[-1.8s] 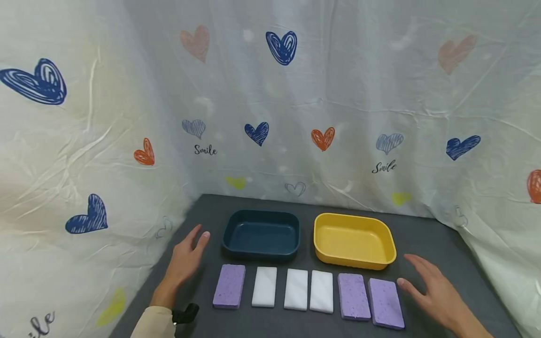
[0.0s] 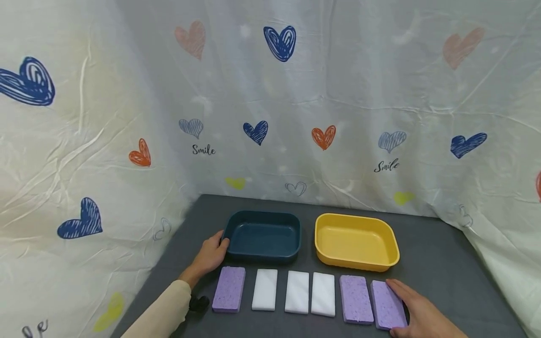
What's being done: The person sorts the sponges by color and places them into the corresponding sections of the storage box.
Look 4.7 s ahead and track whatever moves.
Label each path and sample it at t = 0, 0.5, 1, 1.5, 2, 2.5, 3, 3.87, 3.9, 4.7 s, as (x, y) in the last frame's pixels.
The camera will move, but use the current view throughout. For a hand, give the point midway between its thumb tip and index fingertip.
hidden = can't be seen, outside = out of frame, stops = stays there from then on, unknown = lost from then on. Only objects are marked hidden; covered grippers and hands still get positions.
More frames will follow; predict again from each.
purple sponge: (388, 305) (393, 298) (391, 269) (354, 230) (315, 214) (282, 218) (264, 224) (251, 234) stops
right hand: (367, 301) (372, 295) (370, 267) (335, 228) (298, 213) (266, 218) (248, 223) (235, 234) stops

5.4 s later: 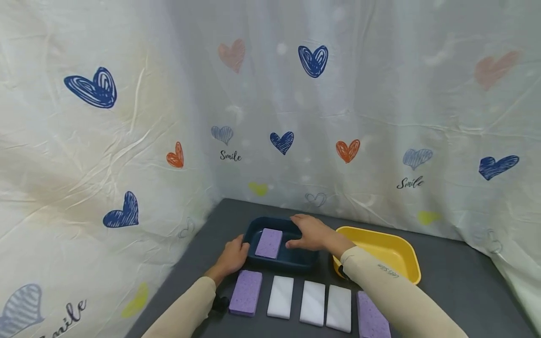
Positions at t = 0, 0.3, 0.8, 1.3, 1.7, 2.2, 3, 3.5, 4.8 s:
purple sponge: (371, 318) (371, 318) (371, 318) (371, 318) (371, 318) (371, 318) (371, 318) (375, 315) (374, 307)
right hand: (273, 229) (284, 228) (302, 231) (323, 243) (339, 256) (350, 282) (352, 302) (352, 307) (349, 296)

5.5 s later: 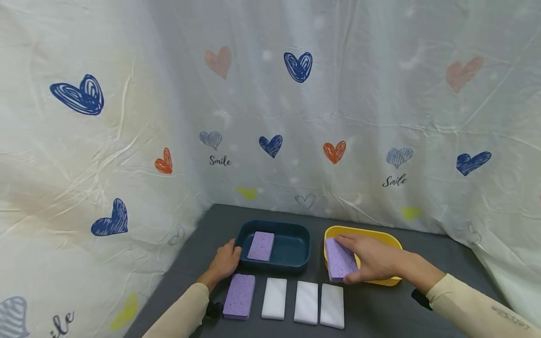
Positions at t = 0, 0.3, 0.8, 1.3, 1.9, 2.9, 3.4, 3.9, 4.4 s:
purple sponge: (341, 259) (323, 248) (303, 234) (294, 233) (287, 242) (288, 249) stops
right hand: (320, 254) (304, 244) (284, 230) (275, 230) (269, 241) (271, 250) (269, 248) (269, 245) (267, 251)

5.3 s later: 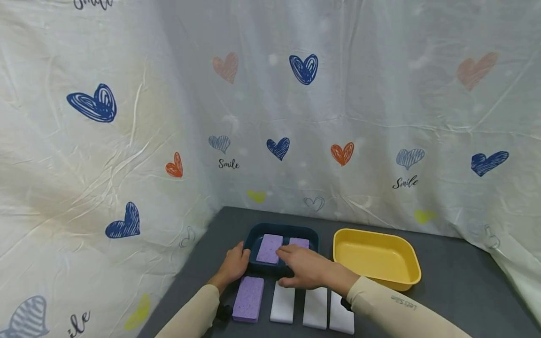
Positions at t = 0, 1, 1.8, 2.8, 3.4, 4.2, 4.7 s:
purple sponge: (249, 299) (249, 299) (247, 299) (251, 300) (261, 294) (275, 256) (281, 239)
right hand: (262, 264) (244, 283) (235, 295) (238, 295) (248, 288) (261, 250) (266, 236)

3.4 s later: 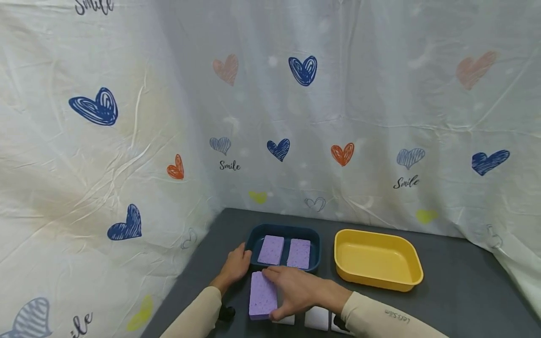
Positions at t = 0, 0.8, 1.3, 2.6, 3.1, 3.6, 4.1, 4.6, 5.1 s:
purple sponge: (263, 295) (276, 256) (282, 240) (283, 250) stops
left hand: (235, 244) (235, 245) (235, 246) (235, 247) (235, 246) (234, 245) (228, 236) (236, 239) (254, 263)
right hand: (249, 289) (262, 251) (267, 237) (269, 248) (273, 242) (288, 231) (314, 224) (347, 221) (375, 228)

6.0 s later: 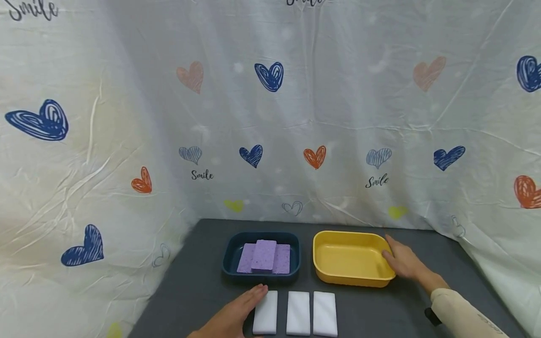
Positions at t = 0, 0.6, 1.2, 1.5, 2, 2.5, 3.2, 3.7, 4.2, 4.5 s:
white sponge: (265, 313) (265, 313) (264, 314) (266, 316) (279, 305) (289, 275) (323, 245) (346, 238) (356, 248) (361, 253)
left hand: (251, 307) (251, 305) (251, 310) (251, 312) (265, 297) (274, 269) (307, 241) (328, 236) (337, 244) (342, 251)

